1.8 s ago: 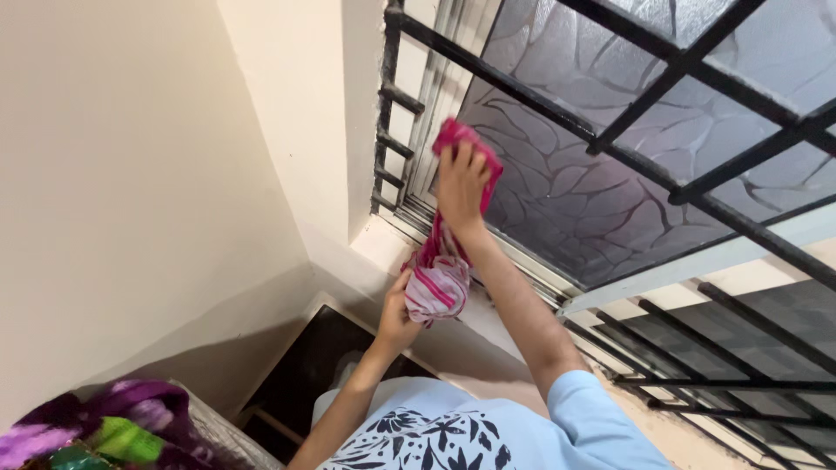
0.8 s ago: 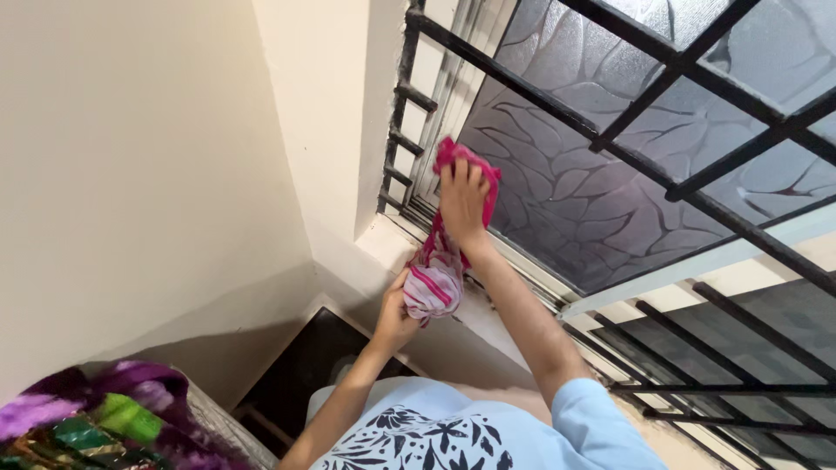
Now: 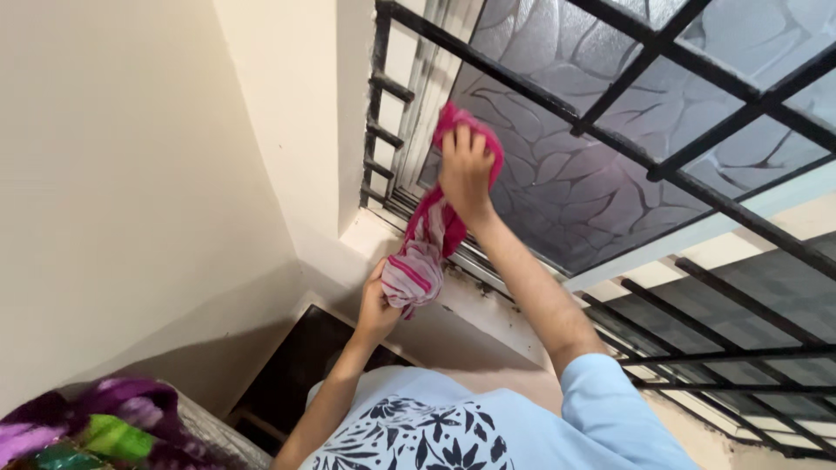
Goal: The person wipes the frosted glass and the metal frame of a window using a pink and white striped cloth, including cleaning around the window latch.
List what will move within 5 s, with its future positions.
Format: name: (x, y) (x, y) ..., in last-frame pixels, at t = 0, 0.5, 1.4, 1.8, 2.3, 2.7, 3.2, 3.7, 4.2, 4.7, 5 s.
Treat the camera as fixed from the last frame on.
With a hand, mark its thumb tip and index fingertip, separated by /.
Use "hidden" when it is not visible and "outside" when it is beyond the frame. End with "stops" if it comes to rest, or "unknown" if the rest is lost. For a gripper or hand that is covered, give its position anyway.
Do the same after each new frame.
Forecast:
pink and white striped cloth: (431, 230) (422, 254) (444, 259) (402, 252) (382, 251) (358, 245) (346, 251) (350, 251) (373, 255) (349, 268) (347, 270)
left hand: (412, 294)/(415, 281) (414, 297)/(417, 279) (438, 280)/(437, 255) (402, 248)/(399, 232) (354, 253)/(356, 242) (348, 273)/(354, 262) (325, 274)/(325, 268) (329, 274)/(335, 261) (336, 285)/(340, 270) stops
right hand: (452, 162)/(451, 139) (431, 200)/(428, 184) (465, 249)/(452, 221) (429, 235)/(421, 233) (423, 231)/(426, 226) (376, 184)/(381, 179) (373, 200)/(378, 199) (375, 203)/(378, 199) (418, 222)/(419, 217) (378, 208)/(379, 200) (364, 211)/(366, 208)

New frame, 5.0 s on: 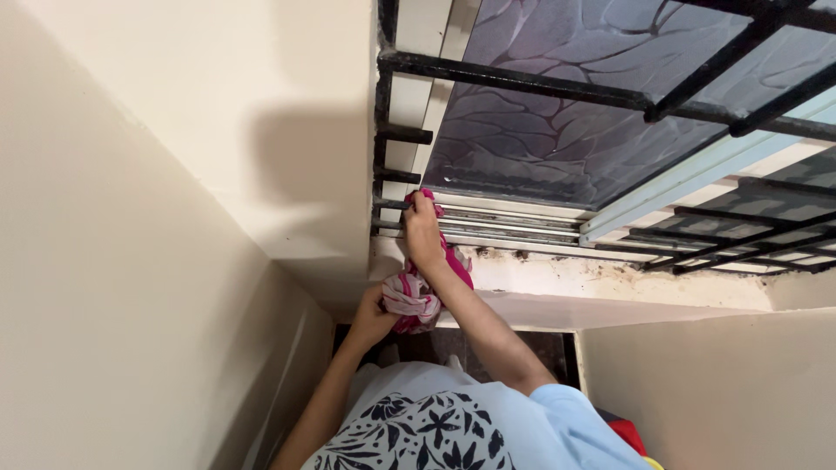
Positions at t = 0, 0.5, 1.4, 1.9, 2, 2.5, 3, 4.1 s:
pink and white striped cloth: (418, 287) (424, 287) (435, 278) (440, 263) (445, 267) (437, 277) (438, 280) (441, 272)
right hand: (407, 219)/(407, 214) (416, 219)/(418, 208) (457, 221)/(458, 215) (471, 218)/(468, 215) (489, 214)/(488, 214) (437, 210)/(433, 200) (435, 210)/(430, 200) (475, 213)/(471, 202)

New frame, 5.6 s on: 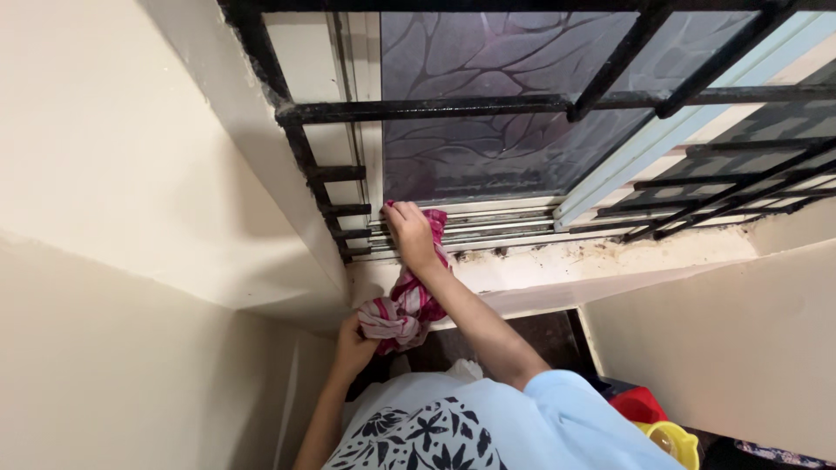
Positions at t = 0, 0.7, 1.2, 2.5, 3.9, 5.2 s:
pink and white striped cloth: (409, 298) (427, 284) (407, 297) (429, 252) (434, 250) (497, 252)
left hand: (388, 330)/(384, 314) (400, 328)/(396, 318) (391, 327)/(389, 312) (417, 255)/(412, 244) (425, 230)/(407, 206) (519, 233)/(517, 220)
right hand: (391, 220)/(387, 206) (455, 211)/(456, 205) (384, 216)/(387, 210) (458, 220)/(459, 212) (458, 217)/(457, 205) (524, 223)/(535, 213)

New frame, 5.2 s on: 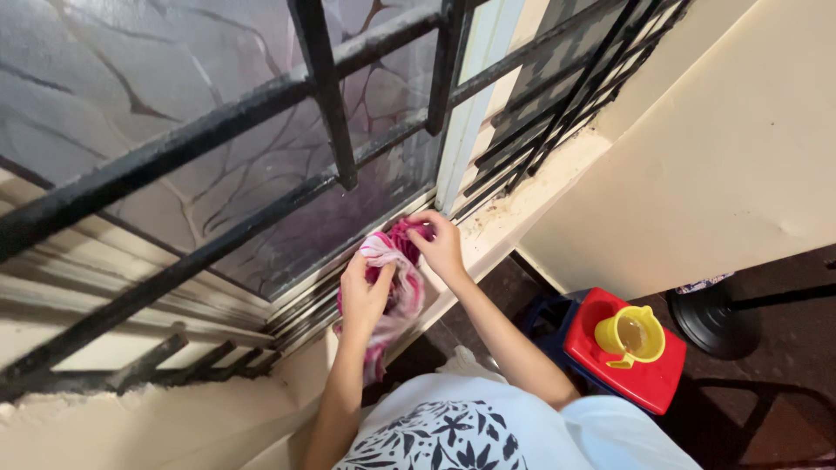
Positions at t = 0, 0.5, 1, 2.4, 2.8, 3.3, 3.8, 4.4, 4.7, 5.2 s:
pink and white striped cloth: (392, 281) (419, 289) (461, 266) (398, 155) (400, 156) (408, 193) (451, 193) (558, 218) (452, 235) (424, 232)
left hand: (393, 262)/(386, 249) (427, 226)/(428, 231) (465, 197)/(450, 189) (251, 234)/(172, 231) unknown
right hand: (409, 232)/(413, 218) (454, 241)/(445, 229) (513, 234)/(507, 206) (408, 26)/outside outside (392, 130)/(411, 142) (497, 207)/(540, 166) (628, 161)/(665, 137) (467, 169)/(475, 164) (398, 127)/(428, 87)

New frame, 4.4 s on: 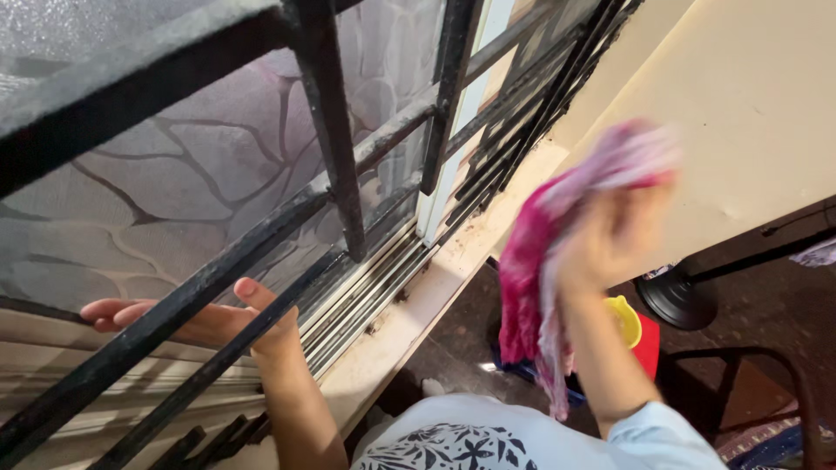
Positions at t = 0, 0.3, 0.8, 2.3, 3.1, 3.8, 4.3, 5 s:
pink and white striped cloth: (555, 242) (451, 270) (425, 272) (421, 284) (448, 285) (455, 285) (438, 285) (406, 282)
left hand: (264, 295)/(160, 308) (262, 297)/(154, 314) (284, 300)/(181, 320) (207, 286)/(92, 292) (226, 283)/(113, 300) (237, 302)/(133, 308) (297, 370)/(260, 347) (325, 375)/(256, 358)
right hand: (612, 181)/(643, 156) (457, 204)/(465, 198) (386, 173)/(411, 131) (396, 254)/(396, 234) (402, 275)/(392, 262) (413, 266)/(411, 240) (385, 305)/(359, 278) (344, 329)/(323, 308)

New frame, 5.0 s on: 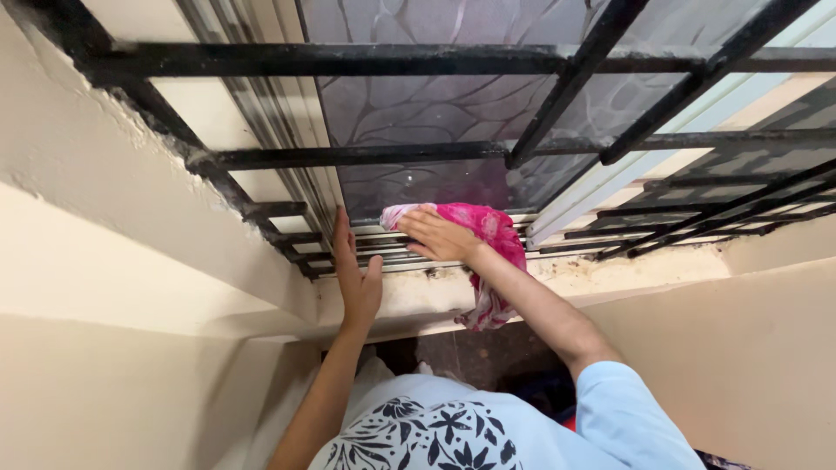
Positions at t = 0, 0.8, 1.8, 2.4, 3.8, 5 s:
pink and white striped cloth: (478, 245) (416, 241) (464, 259) (628, 312) (383, 334) (440, 331)
left hand: (377, 262)/(343, 211) (380, 270)/(353, 225) (474, 268)/(460, 244) (520, 350)/(548, 318) (379, 322)/(386, 324) (431, 344)/(441, 343)
right hand: (407, 244)/(403, 218) (351, 167)/(337, 143) (551, 224)/(567, 200) (789, 310)/outside (361, 288)/(360, 283) (473, 290)/(477, 285)

